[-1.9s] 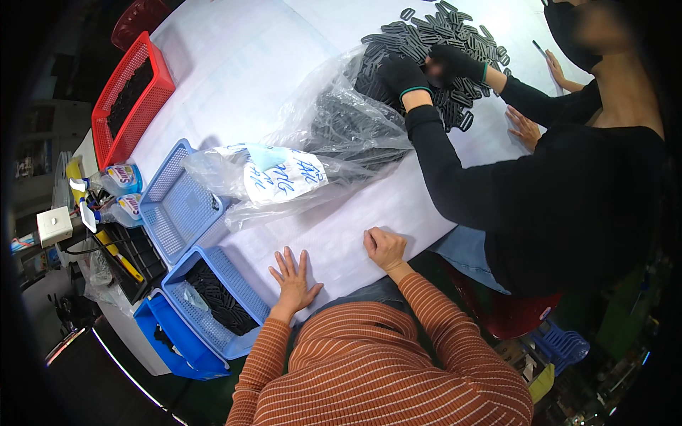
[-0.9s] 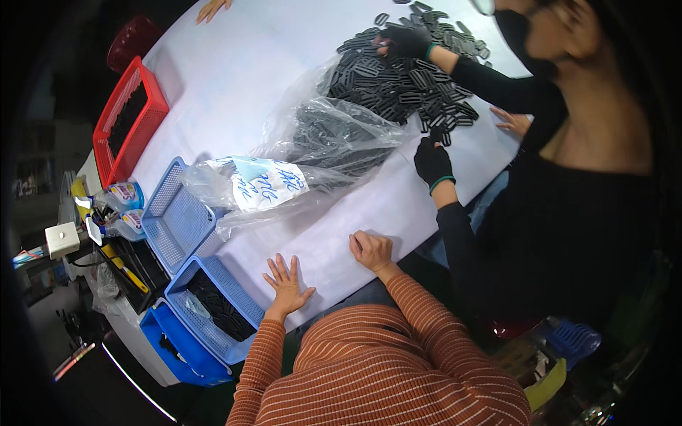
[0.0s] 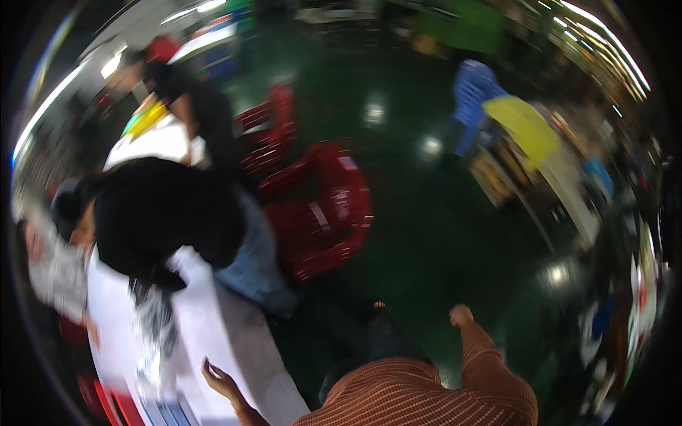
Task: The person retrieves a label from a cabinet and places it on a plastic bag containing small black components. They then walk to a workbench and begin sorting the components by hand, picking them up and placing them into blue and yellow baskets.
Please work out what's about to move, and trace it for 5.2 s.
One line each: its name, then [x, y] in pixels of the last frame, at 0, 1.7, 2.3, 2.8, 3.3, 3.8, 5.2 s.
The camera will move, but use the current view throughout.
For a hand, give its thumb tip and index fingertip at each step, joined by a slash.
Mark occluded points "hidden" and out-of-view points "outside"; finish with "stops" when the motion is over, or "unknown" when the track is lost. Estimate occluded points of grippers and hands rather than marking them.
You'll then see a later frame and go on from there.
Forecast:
empty bright yellow plastic basket: hidden hidden [151, 111] [151, 111] [151, 111] [136, 124] [141, 104]
left hand: [212, 366]/[205, 359] [379, 89]/[378, 86] [317, 39]/[317, 37] [255, 62]/[253, 60] [182, 90]/[178, 92] [145, 128]/[146, 134] [165, 120]/[166, 127]
right hand: [450, 320]/[453, 321] [410, 99]/[410, 100] [346, 81]/[347, 81] [266, 65]/[267, 65] [161, 90]/[160, 93] [136, 115]/[138, 117] [147, 95]/[146, 97]

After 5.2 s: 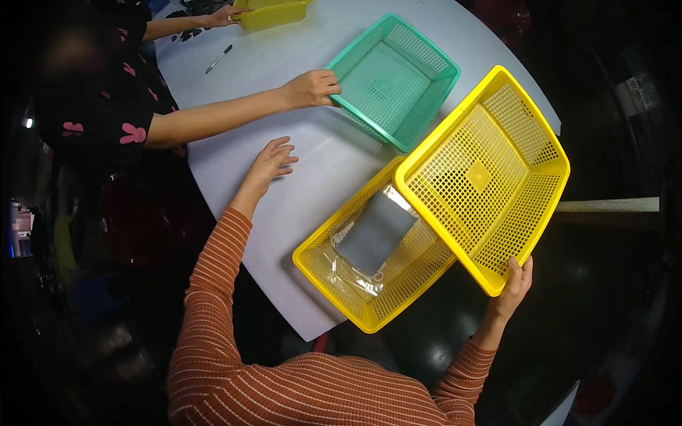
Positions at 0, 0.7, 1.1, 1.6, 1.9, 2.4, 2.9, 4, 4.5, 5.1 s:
empty bright yellow plastic basket: [483, 178] [413, 79] [407, 72] [471, 108] [479, 114] [479, 114] [479, 114] [479, 114] [479, 114] hidden
left hand: [289, 149]/[288, 140] [290, 227]/[273, 205] [291, 228]/[273, 206] [295, 227]/[278, 205] [297, 224]/[279, 202] [296, 269]/[287, 254] [306, 279]/[286, 262] [291, 287]/[282, 272] [223, 364]/[222, 358] [141, 316]/[142, 312]
right hand: [514, 259]/[512, 251] [436, 103]/[460, 103] [434, 119]/[454, 120] [480, 141]/[481, 143] [484, 147]/[494, 149] [473, 155]/[476, 160] [480, 141]/[489, 157] [486, 141]/[497, 148] [218, 320]/[223, 312] [138, 297]/[137, 291]

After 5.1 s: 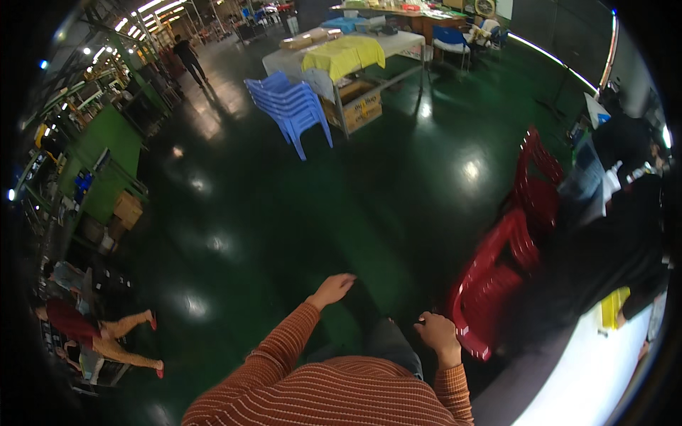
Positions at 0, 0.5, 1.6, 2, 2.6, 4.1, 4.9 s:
left hand: [351, 283]/[354, 278] [308, 234]/[305, 236] [474, 95]/[471, 94] [572, 100]/[573, 103] [599, 127]/[601, 129] [620, 156]/[623, 157] [623, 208]/[626, 211]
right hand: [416, 326]/[423, 320] [426, 169]/[431, 169] [534, 104]/[536, 108] [561, 132]/[562, 136] [589, 143]/[589, 146] [618, 194]/[622, 198] [622, 206]/[625, 210]

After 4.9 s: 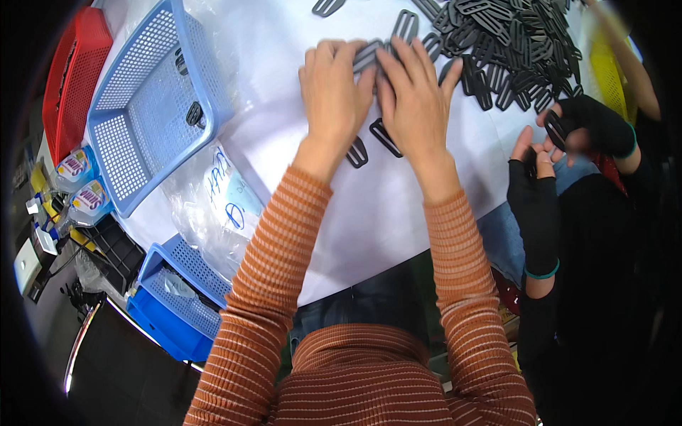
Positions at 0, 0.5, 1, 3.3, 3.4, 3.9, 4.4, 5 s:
black plastic slide buckle: [368, 55] [342, 100] [331, 93] [185, 324] hidden hidden hidden hidden
black plastic slide buckle: [404, 30] [362, 138] stops
black plastic slide buckle: hidden [387, 137] [387, 137] [387, 137] [387, 137] [386, 132] [396, 155] [386, 171]
black plastic slide buckle: [355, 151] [355, 151] [355, 151] [355, 151] [355, 151] [311, 145] [308, 149] [311, 161]
left hand: [372, 67]/[362, 45] [350, 118]/[331, 91] [322, 103]/[312, 99] [314, 242]/[326, 227] [321, 228]/[327, 213] [319, 159]/[298, 142] [309, 159]/[298, 143] [308, 173]/[307, 152]
right hand: [383, 79]/[382, 53] [418, 146]/[430, 123] [415, 156]/[420, 143] [240, 288]/[231, 268] [312, 221]/[310, 203] [388, 147]/[405, 125] [394, 165]/[402, 154] [382, 105]/[390, 89]

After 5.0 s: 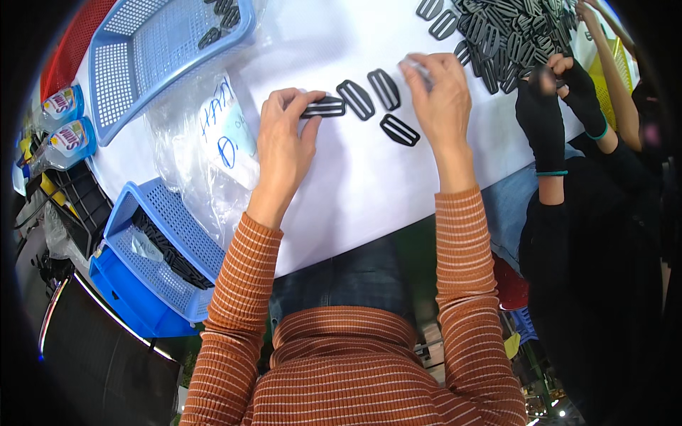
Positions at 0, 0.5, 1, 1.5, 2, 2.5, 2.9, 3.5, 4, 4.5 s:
black plastic slide buckle: [400, 130] [400, 130] [400, 130] [400, 130] [400, 130] [400, 127] [399, 127] [397, 129] [401, 125] [358, 184]
black plastic slide buckle: [356, 99] [356, 99] [356, 99] [356, 99] [356, 99] [356, 99] [356, 96] [367, 144] [341, 170] [313, 200]
left hand: [316, 120]/[321, 97] [318, 123]/[322, 98] [317, 123]/[323, 97] [319, 120]/[323, 96] [323, 113]/[323, 92] [321, 116]/[316, 92] [322, 129]/[317, 101] [347, 155]/[346, 134] [312, 162]/[324, 150] [283, 177]/[324, 173]
right hand: [406, 65]/[416, 53] [407, 39]/[416, 21] [413, 43]/[427, 26] [412, 49]/[422, 39] [180, 276]/[168, 254] [412, 134]/[422, 119] [359, 117]/[368, 98] [384, 150]/[378, 147] [401, 139]/[415, 119] [377, 167]/[371, 167]

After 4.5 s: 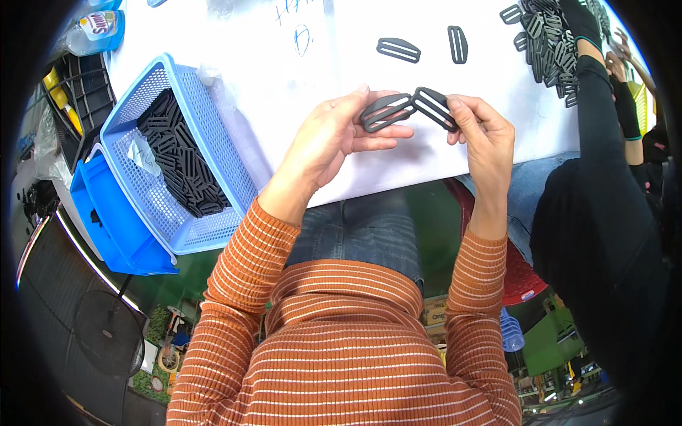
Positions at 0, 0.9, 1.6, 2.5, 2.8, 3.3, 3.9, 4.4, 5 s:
black plastic slide buckle: [457, 45] [457, 45] [457, 45] [451, 48] [453, 52] [433, 68] [371, 62] outside [409, 9]
black plastic slide buckle: [435, 109] [379, 108] [399, 102] [390, 96] [385, 82] [394, 80] [374, 61] outside [412, 7]
black plastic slide buckle: [387, 112] [374, 115] [384, 111] [382, 105] [378, 92] [387, 90] [367, 65] outside [405, 14]
black plastic slide buckle: [399, 49] [400, 48] [408, 86] [395, 84] [392, 65] [395, 66] [369, 64] outside [407, 11]
left hand: [361, 81]/[392, 97] [364, 96]/[380, 99] [375, 66]/[399, 89] [374, 73]/[395, 80] [370, 58]/[389, 63] [370, 34]/[399, 62] [376, 59]/[382, 43] [441, 24]/outside outside
right hand: [454, 100]/[444, 101] [407, 60]/[419, 42] [427, 81]/[423, 82] [452, 59]/[465, 50] [471, 56]/[466, 49] [456, 58]/[445, 52] [389, 57]/[371, 48] outside [413, 4]/outside

